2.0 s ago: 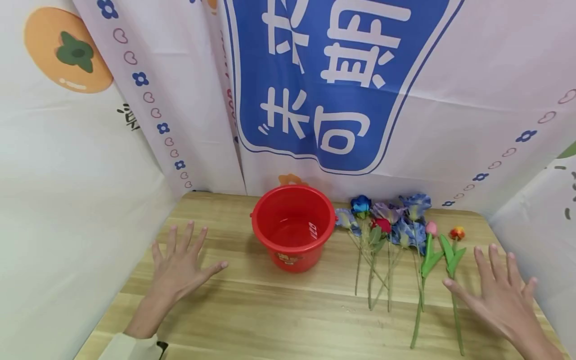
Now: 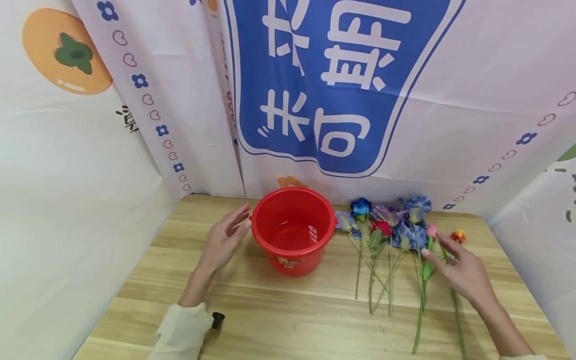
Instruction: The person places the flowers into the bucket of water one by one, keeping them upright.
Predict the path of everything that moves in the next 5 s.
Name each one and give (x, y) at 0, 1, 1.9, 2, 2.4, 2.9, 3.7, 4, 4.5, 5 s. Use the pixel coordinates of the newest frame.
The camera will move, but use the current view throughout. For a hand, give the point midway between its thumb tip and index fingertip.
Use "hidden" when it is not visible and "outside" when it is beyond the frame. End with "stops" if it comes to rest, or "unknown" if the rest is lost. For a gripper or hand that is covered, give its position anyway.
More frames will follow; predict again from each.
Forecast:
blue iris flower: (417, 210) (417, 210) (416, 211) (416, 212) (423, 206) (427, 194) (405, 174) (398, 168) (375, 154) (344, 137)
right hand: (422, 240) (420, 244) (408, 248) (409, 249) (410, 246) (410, 236) (388, 223) (380, 217) (359, 205) (333, 189)

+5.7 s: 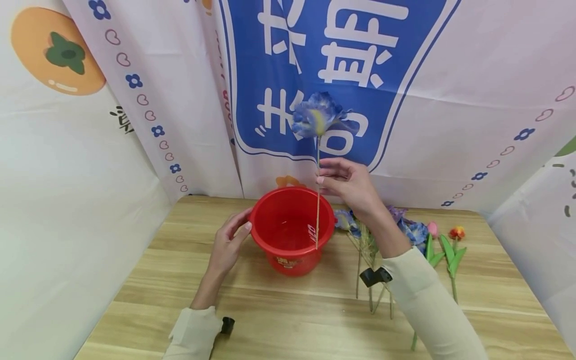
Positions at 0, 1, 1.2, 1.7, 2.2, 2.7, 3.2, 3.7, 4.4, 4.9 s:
blue iris flower: (318, 118) (286, 143) (281, 149) (274, 161) (279, 173) stops
right hand: (309, 171) (284, 190) (281, 194) (276, 203) (278, 203) (293, 199) (327, 199) (360, 210) (416, 229) (420, 242)

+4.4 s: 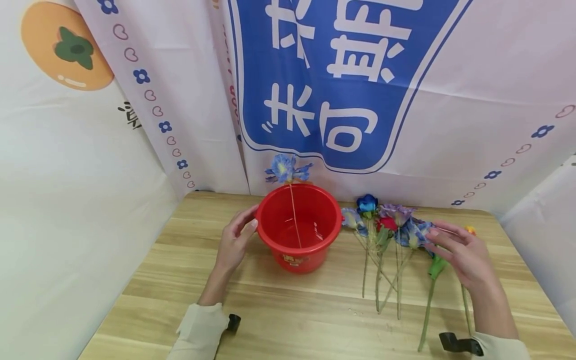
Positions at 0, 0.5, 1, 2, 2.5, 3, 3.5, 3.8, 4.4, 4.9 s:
purple iris flower: (395, 214) (395, 214) (395, 214) (395, 213) (393, 214) (404, 205) (414, 190) (414, 177) (392, 144) (355, 123)
right hand: (426, 229) (430, 242) (399, 239) (390, 243) (385, 243) (391, 237) (397, 228) (395, 219) (372, 190) (340, 173)

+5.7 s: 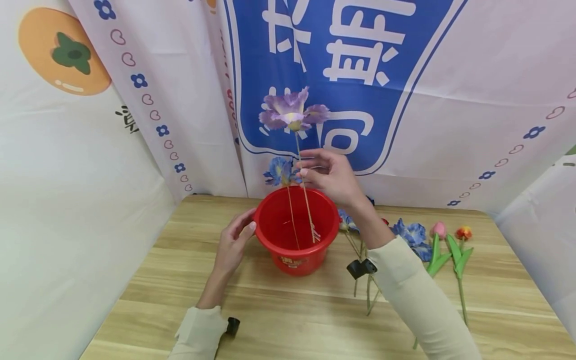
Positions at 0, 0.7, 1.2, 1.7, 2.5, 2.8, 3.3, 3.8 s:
purple iris flower: (292, 113) (261, 153) (268, 160) (262, 171) (258, 182) stops
right hand: (291, 164) (269, 192) (271, 200) (270, 208) (274, 204) (281, 202) (314, 196) (358, 199)

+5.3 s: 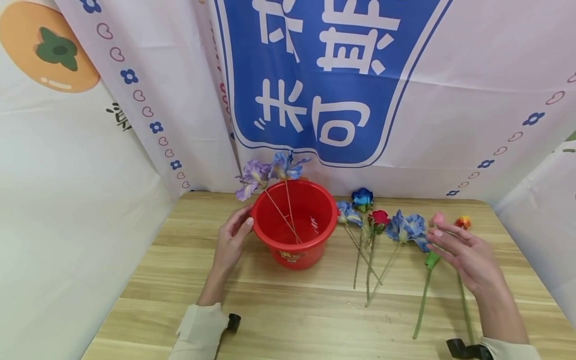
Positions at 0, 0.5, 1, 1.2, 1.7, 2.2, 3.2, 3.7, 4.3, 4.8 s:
blue iris flower: (406, 229) (406, 229) (406, 229) (405, 229) (404, 227) (408, 219) (399, 182) (382, 156) (354, 133) (331, 127)
right hand: (428, 229) (404, 237) (393, 247) (391, 249) (391, 245) (392, 243) (385, 212) (367, 189) (340, 167) (318, 161)

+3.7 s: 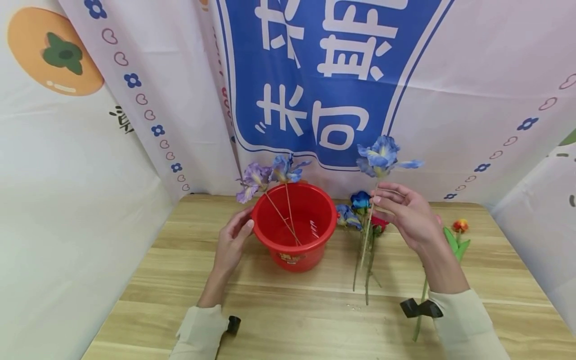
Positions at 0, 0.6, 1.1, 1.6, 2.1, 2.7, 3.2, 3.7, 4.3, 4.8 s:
blue iris flower: (381, 159) (353, 136) (331, 131) (319, 134) (313, 150) (309, 154) (303, 156) (307, 168) stops
right hand: (367, 191) (340, 170) (318, 164) (308, 166) (302, 178) (299, 182) (295, 183) (310, 190) (335, 191) (362, 197)

